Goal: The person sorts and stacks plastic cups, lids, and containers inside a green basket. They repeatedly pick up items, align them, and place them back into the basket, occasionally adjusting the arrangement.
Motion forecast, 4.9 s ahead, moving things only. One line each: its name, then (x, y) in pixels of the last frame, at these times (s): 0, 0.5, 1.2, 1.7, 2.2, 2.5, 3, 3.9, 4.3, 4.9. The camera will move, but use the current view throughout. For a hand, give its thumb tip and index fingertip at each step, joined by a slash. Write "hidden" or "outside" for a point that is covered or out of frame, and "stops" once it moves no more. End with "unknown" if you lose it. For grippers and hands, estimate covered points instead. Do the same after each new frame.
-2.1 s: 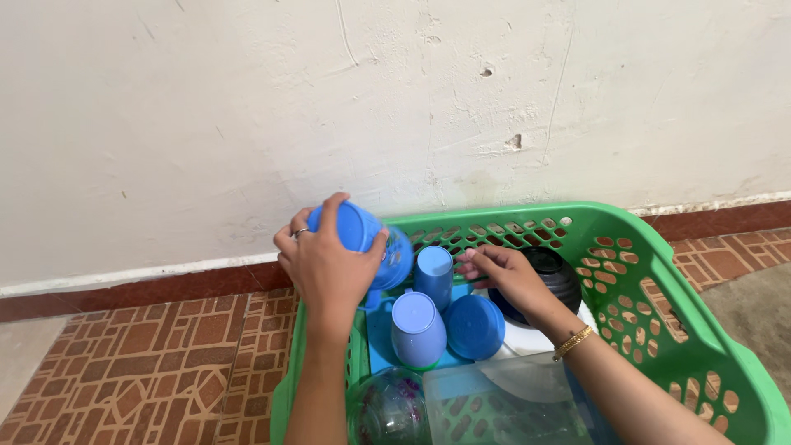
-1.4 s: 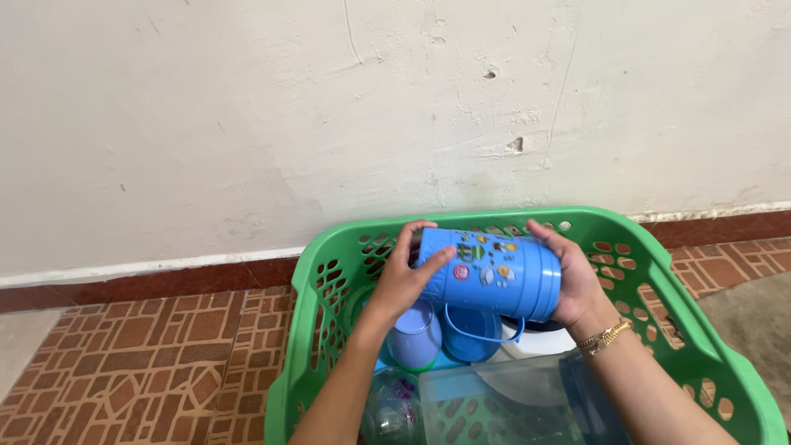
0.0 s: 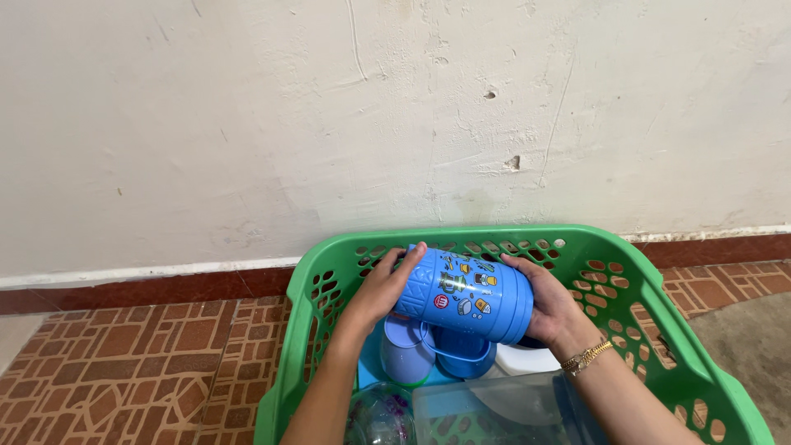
blue cartoon-printed flask with handle: (465, 294) (463, 292) (469, 275) (452, 263) (464, 267) (448, 263) (473, 265) (472, 274) (458, 270) (473, 282)
left hand: (422, 246)/(413, 253) (417, 247)/(417, 243) (434, 287)/(422, 235) (405, 244)/(393, 235) (433, 277)/(407, 228) (397, 237)/(393, 235) (441, 287)/(419, 230) (448, 287)/(424, 227) (430, 255)/(406, 226) (429, 250)/(423, 234)
right hand: (505, 256)/(484, 269) (497, 260)/(479, 265) (509, 244)/(492, 248) (481, 292)/(473, 281) (512, 241)/(487, 246) (489, 277)/(475, 278) (520, 251)/(503, 252) (510, 250)/(488, 256) (487, 291)/(479, 265) (545, 256)/(508, 251)

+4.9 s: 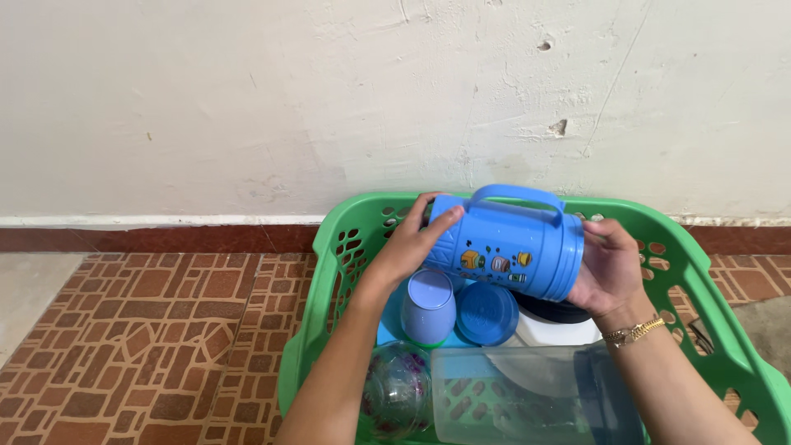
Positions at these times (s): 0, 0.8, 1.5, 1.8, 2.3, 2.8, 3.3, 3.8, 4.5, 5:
blue cartoon-printed flask with handle: (504, 247) (503, 245) (501, 239) (502, 235) (418, 185) (397, 228) (396, 250) (401, 264) (389, 270) (389, 270)
black ribbed bowl: (552, 308) (552, 308) (552, 308) (552, 308) (552, 308) (552, 308) (552, 308) (552, 308) (552, 308) (566, 272)
left hand: (461, 210)/(454, 195) (467, 246)/(458, 196) (466, 225)/(453, 186) (477, 259)/(458, 187) (409, 191)/(361, 134) (420, 242)/(381, 181) (416, 268)/(395, 207) (426, 272)/(403, 220) (538, 252)/(533, 233) (536, 284)/(505, 257)
right hand: (588, 225)/(546, 217) (547, 223)/(523, 223) (539, 234)/(524, 221) (541, 225)/(517, 218) (548, 217)/(529, 213) (582, 209)/(572, 202) (570, 211)/(557, 206) (493, 290)/(499, 274) (513, 268)/(503, 252) (566, 239)/(572, 250)

